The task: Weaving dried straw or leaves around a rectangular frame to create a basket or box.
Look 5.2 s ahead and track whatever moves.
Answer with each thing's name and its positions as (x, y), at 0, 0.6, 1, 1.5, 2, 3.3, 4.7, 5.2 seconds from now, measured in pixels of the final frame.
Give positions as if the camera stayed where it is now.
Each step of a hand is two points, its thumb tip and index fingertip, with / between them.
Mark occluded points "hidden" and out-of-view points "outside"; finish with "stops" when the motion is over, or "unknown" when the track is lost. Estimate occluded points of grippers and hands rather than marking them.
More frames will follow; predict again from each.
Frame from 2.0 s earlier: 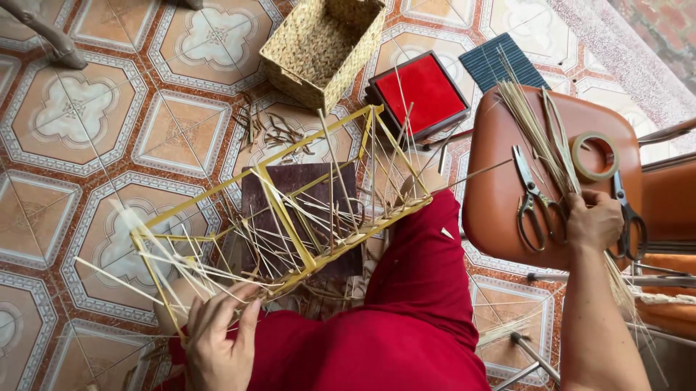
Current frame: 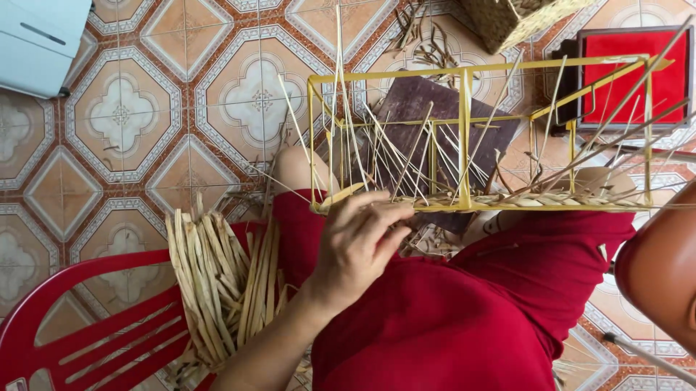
long flat dried straw strip: hidden (562, 289) (560, 287) (555, 282) (545, 270) (524, 271) (481, 88) (488, 184)
left hand: (412, 227)/(406, 210) (407, 215)/(406, 191) (402, 212)/(398, 207) (403, 218)/(393, 211) (397, 218)/(390, 212) (401, 208)/(389, 195) (405, 207)/(399, 207) (400, 206)/(397, 210)
right hand: (659, 316)/(646, 299) (480, 264)/(481, 244) (480, 261)/(481, 243) (472, 255)/(474, 238) (467, 240)/(470, 229) (465, 252)/(466, 237) (535, 113)/(491, 54) (431, 204)/(412, 198)

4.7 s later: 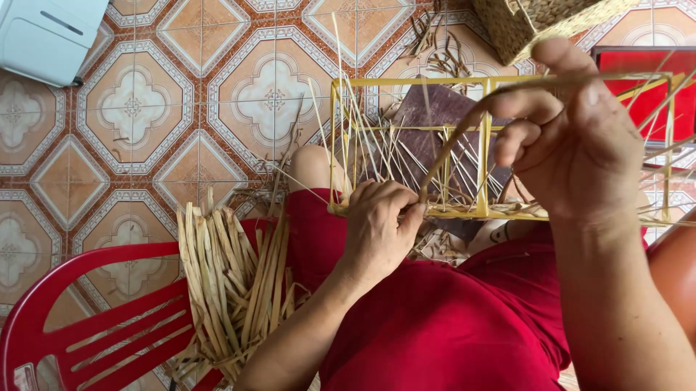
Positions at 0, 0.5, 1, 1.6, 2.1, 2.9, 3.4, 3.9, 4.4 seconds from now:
long flat dried straw strip: (522, 87) (512, 185) (511, 100) (516, 151) (404, 60) (462, 51) (440, 77) (466, 45) (479, 31)
left hand: (422, 206)/(415, 207) (417, 205)/(413, 210) (419, 207)/(412, 207) (419, 207)/(413, 207) (420, 208)/(415, 209) (424, 207)/(419, 203) (427, 204)/(421, 203) (433, 218)/(424, 211) (437, 218)/(422, 203)
right hand: (573, 113)/(532, 55) (448, 205)/(430, 198) (503, 112)/(498, 48) (450, 170)/(436, 139) (425, 39)/(449, 25) (459, 47)/(450, 55) (438, 136)/(435, 141) (447, 143)/(444, 141) (451, 138)/(449, 137)

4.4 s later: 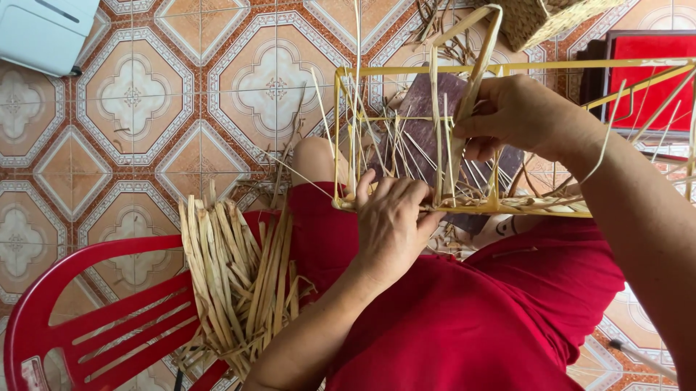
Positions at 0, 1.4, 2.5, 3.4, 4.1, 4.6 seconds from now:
long flat dried straw strip: (489, 13) (449, 99) (478, 322) (474, 61) (497, 84) outside
left hand: (441, 212)/(426, 197) (425, 195)/(418, 196) (428, 193)/(428, 198) (435, 182)/(427, 184) (450, 188)/(438, 178) (441, 154)/(448, 155)
right hand: (458, 129)/(455, 127) (442, 282)/(438, 270) (509, 360)/(509, 349) (481, 79)/(470, 69) (485, 84)/(493, 76) outside

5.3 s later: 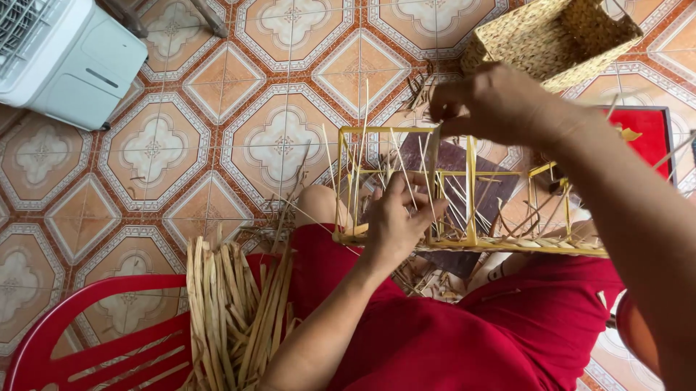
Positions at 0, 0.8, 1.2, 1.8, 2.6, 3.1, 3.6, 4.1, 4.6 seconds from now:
long flat dried straw strip: (437, 125) (452, 130) (470, 105) (457, 121) (447, 145) (465, 316) (490, 332) (521, 310) (560, 282)
left hand: (442, 202)/(426, 184) (431, 194)/(435, 192) (428, 249)/(419, 233) (434, 243)/(420, 230) (430, 236)/(418, 234) (430, 234)/(416, 232) (427, 235)/(414, 237) (428, 234)/(413, 234) (427, 261)/(418, 246)

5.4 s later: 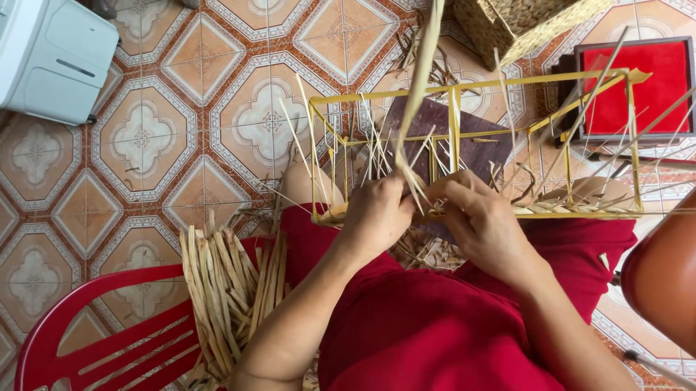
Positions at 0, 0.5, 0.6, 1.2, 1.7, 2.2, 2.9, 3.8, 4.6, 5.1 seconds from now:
long flat dried straw strip: (420, 81) (521, 87) (511, 81) (450, 65) (461, 54) (427, 83) (430, 141) (463, 303) (421, 64) (444, 78)
left hand: (416, 197)/(412, 192) (423, 190)/(421, 192) (421, 188)/(419, 191) (418, 214)/(412, 212) (426, 218)/(412, 206) (422, 216)/(407, 195) (417, 211)/(410, 209) (416, 207)/(410, 200) (423, 198)/(416, 202) (425, 229)/(417, 201)
right hand: (448, 210)/(431, 199) (523, 135)/(520, 93) (464, 142)/(448, 121) (443, 61)/(444, 61) (467, 52)/(456, 70) (432, 83)/(435, 97) (445, 250)/(424, 230) (457, 309)/(454, 292) (497, 73)/(482, 71) (435, 82)/(426, 78)

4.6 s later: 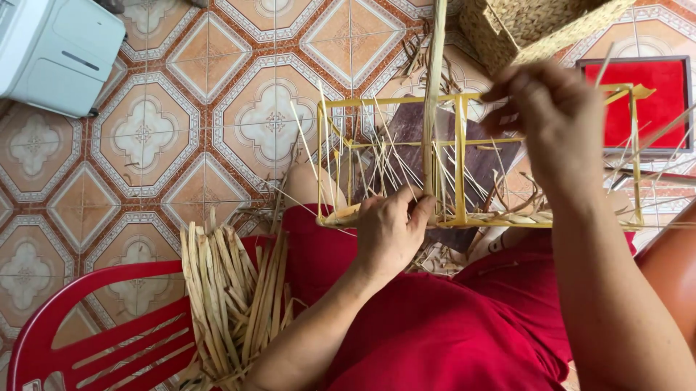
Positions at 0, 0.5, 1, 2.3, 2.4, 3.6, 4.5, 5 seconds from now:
long flat dried straw strip: (435, 65) (458, 80) (481, 94) (440, 108) (435, 115) (482, 312) (453, 79) (473, 86)
left hand: (433, 199)/(425, 203) (433, 230)/(426, 202) (438, 225)/(431, 207) (434, 221)/(422, 200) (434, 221)/(423, 203) (440, 214)/(425, 209) (435, 208)/(429, 206) (439, 213)/(426, 182)
right hand: (515, 76)/(499, 73) (451, 83)/(441, 79) (460, 93)/(464, 78) (438, 102)/(436, 119) (431, 114)/(429, 124) (463, 277)/(441, 258) (518, 156)/(505, 149) (461, 104)/(453, 94)

